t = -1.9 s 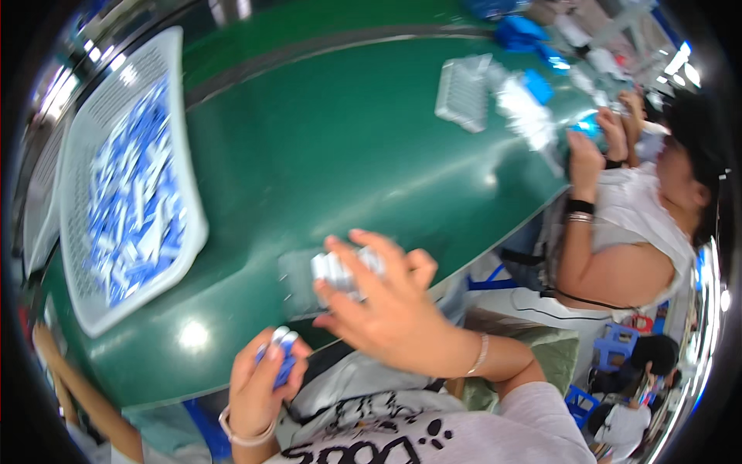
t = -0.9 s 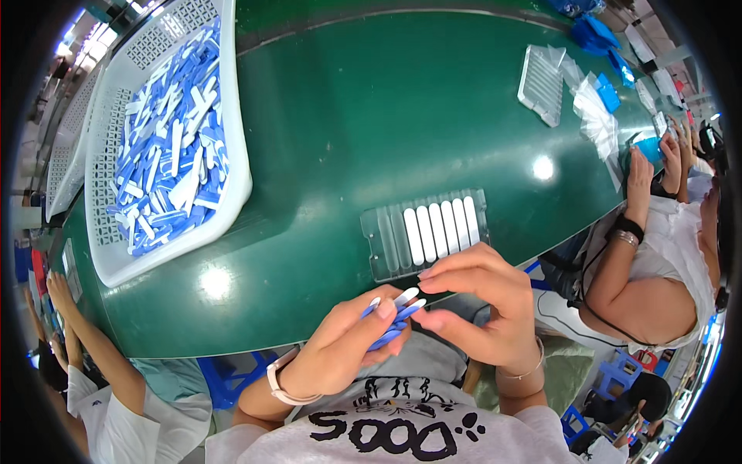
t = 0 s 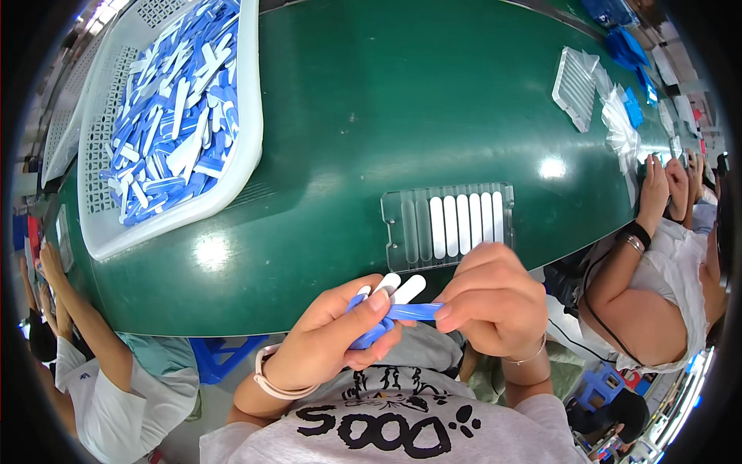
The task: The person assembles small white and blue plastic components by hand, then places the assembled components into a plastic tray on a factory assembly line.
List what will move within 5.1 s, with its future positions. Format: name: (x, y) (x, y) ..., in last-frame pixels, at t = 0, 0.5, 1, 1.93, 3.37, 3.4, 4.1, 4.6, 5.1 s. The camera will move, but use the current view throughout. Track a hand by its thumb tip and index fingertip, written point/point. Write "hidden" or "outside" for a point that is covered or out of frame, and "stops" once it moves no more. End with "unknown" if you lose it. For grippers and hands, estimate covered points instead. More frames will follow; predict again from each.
clear slotted plastic tray: (449, 225) (449, 225) (449, 225) (449, 225) (449, 225) (449, 225) (546, 200) (566, 183) (566, 183)
clear slotted plastic tray: (574, 88) (574, 88) (574, 88) (574, 88) (509, 68) (491, 70) (410, 227) (469, 205) (469, 205)
bunch of blue and white plastic pieces: (378, 310) (343, 306) (359, 309) (341, 282) (246, 282) (242, 278) (228, 315) (376, 316) (393, 301)
blue and white plastic strip: (415, 311) (426, 231) (425, 234) (425, 234) (425, 234) (425, 234) hidden hidden hidden
blue and white plastic strip: hidden (385, 290) (413, 304) (393, 297) (549, 191) stops
blue and white plastic strip: hidden hidden hidden hidden hidden hidden hidden (408, 305) (464, 308)
left hand: (380, 289)/(407, 316) (371, 311)/(370, 300) (392, 312)/(393, 308) (376, 270)/(395, 277) (253, 254)/(268, 279) (239, 249)/(255, 278) (206, 281)/(243, 301) (409, 314)/(420, 310) (437, 296)/(442, 293)
right hand: (440, 311)/(439, 308) (430, 217)/(432, 196) (424, 313)/(416, 291) (402, 317)/(416, 304) (518, 112)/(525, 47) (481, 124)/(506, 43) (432, 265)/(421, 189) (433, 312)/(435, 292) (489, 323)/(484, 342)

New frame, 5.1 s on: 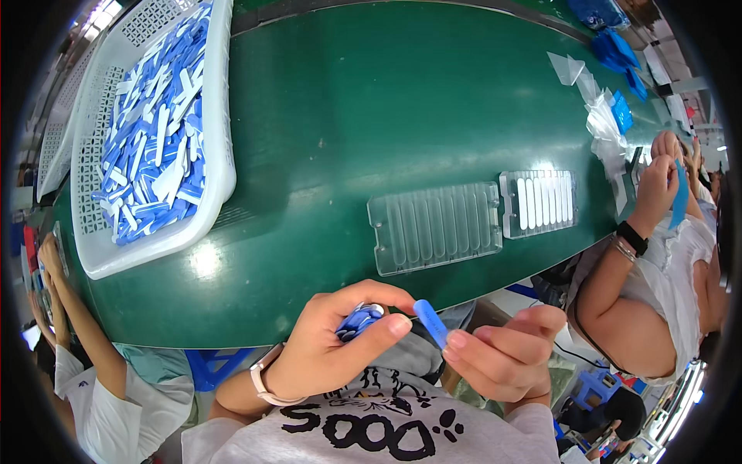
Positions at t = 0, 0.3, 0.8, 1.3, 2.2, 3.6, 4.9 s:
bunch of blue and white plastic pieces: (359, 321) (390, 319) (380, 320) (363, 322) (354, 312) (354, 321) (347, 312)
blue and white plastic strip: (432, 325) (461, 347) (489, 201) (455, 234) (461, 241) stops
blue and white plastic strip: hidden hidden hidden hidden hidden (392, 323) (438, 244)
left hand: (400, 317)/(407, 313) (425, 328)/(436, 329) (399, 337)/(423, 316) (390, 328)/(396, 324) (367, 304)/(389, 298) (390, 320)/(401, 337) (380, 302)/(392, 307)
right hand: (456, 340)/(448, 359) (441, 346)/(438, 339) (495, 207)/(491, 183) (459, 257)/(459, 214) (459, 226)/(465, 193) (409, 363)/(405, 364) (443, 287)/(453, 262)

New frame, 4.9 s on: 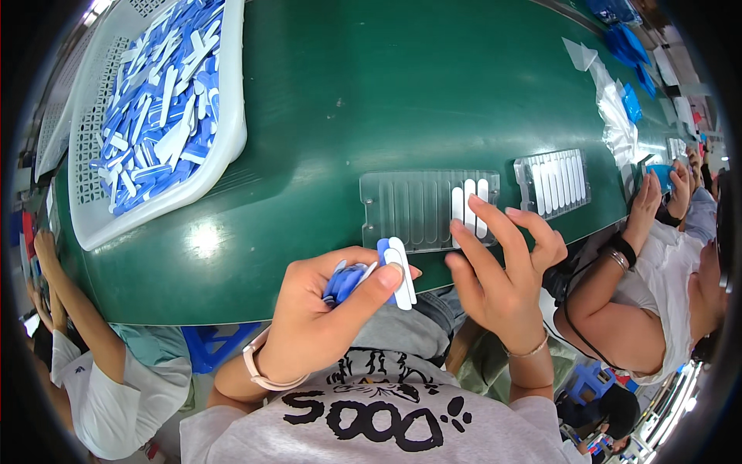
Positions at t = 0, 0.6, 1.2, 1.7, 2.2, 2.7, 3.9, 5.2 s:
bunch of blue and white plastic pieces: (359, 278) (350, 284) (315, 271) (339, 285) (358, 296) (320, 277) (348, 307) (295, 253)
blue and white plastic strip: (400, 276) (464, 292) (475, 306) (444, 206) (432, 211) stops
blue and white plastic strip: hidden hidden hidden hidden (391, 279) (443, 338) (419, 209) (419, 209)
blue and white plastic strip: hidden hidden hidden hidden hidden (368, 252) (419, 313) (401, 201)
left hand: (396, 267)/(406, 275) (379, 266)/(379, 254) (347, 259)/(346, 253) (369, 274)/(364, 278) (386, 291)/(383, 286) (368, 270)/(368, 282) (394, 317)/(411, 318) (328, 251)/(356, 244)
right hand: (455, 259)/(467, 232) (451, 299)/(463, 292) (458, 308)/(449, 307) (458, 212)/(456, 183) (402, 310)/(405, 257) (453, 361)/(441, 361) (422, 313)/(413, 300) (417, 328)/(408, 321)

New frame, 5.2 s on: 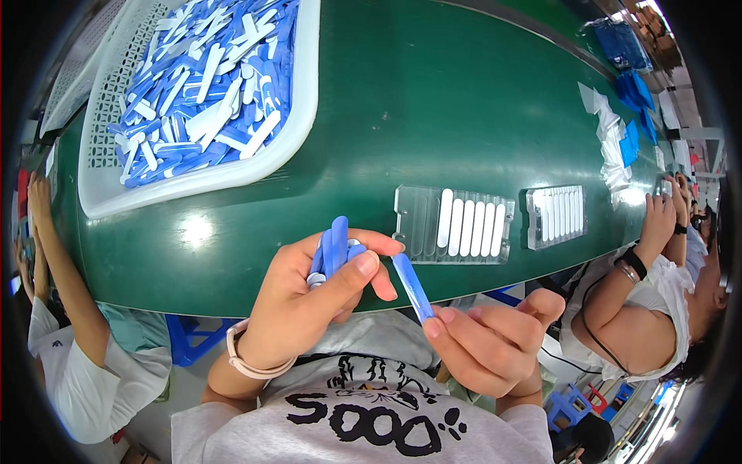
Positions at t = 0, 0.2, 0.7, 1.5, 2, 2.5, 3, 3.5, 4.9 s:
bunch of blue and white plastic pieces: (333, 252) (325, 245) (335, 272) (361, 259) (365, 275) (353, 275) (408, 300) (409, 320) (358, 247)
blue and white plastic strip: (413, 288) (446, 250) (416, 304) (448, 227) (431, 224) hidden hidden hidden (499, 198)
blue and white plastic strip: hidden hidden hidden hidden (390, 266) (436, 226) (417, 218) (409, 225) (483, 195)
left hand: (370, 253)/(391, 250) (358, 244)/(377, 235) (383, 277)/(398, 278) (375, 261)/(395, 257) (388, 281)/(395, 275) (381, 274)/(378, 279) (379, 291)/(385, 285) (382, 308)/(369, 317) (385, 248)/(385, 251)
right hand: (440, 333)/(436, 325) (463, 288)/(467, 286) (431, 342)/(436, 362) (474, 221)/(468, 213) (451, 208)/(445, 178) (460, 206)/(471, 202) (437, 201)/(445, 194) (449, 223)/(451, 192) unknown

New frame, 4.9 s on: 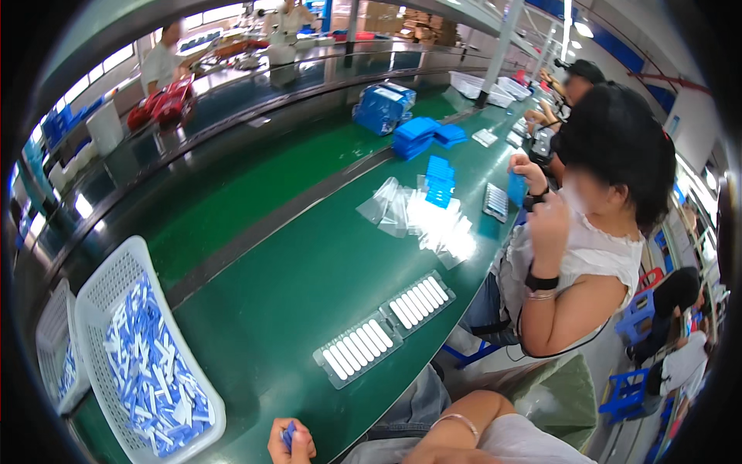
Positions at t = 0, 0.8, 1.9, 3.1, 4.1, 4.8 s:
bunch of blue and white plastic pieces: (289, 435) hidden hidden hidden (299, 442) (298, 448)
left hand: (300, 429)/(306, 428) (255, 434)/(285, 452) (234, 412)/(277, 425) (244, 422)/(291, 412) (276, 425)/(303, 421) (297, 438)/(310, 430)

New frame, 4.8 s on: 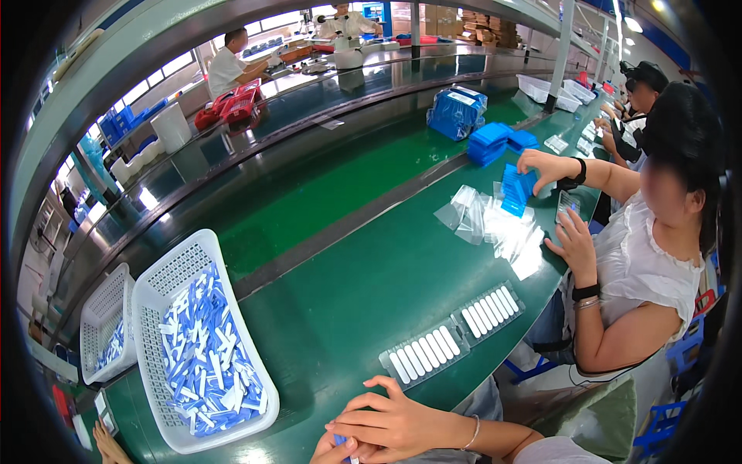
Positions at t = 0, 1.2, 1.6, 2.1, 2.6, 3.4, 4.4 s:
bunch of blue and white plastic pieces: (344, 447) (319, 436) (303, 430) hidden hidden hidden hidden
left hand: (346, 437)/(360, 431) (294, 412)/(332, 436) (286, 416)/(314, 437) (299, 410)/(321, 436) (306, 409)/(321, 436) (308, 410)/(329, 415) (306, 411)/(327, 414)
right hand: (358, 460)/(337, 430) (357, 463)/(328, 405) (354, 462)/(328, 400) (352, 463)/(329, 405) (349, 457)/(324, 412) (347, 453)/(321, 416) (346, 453)/(320, 418)

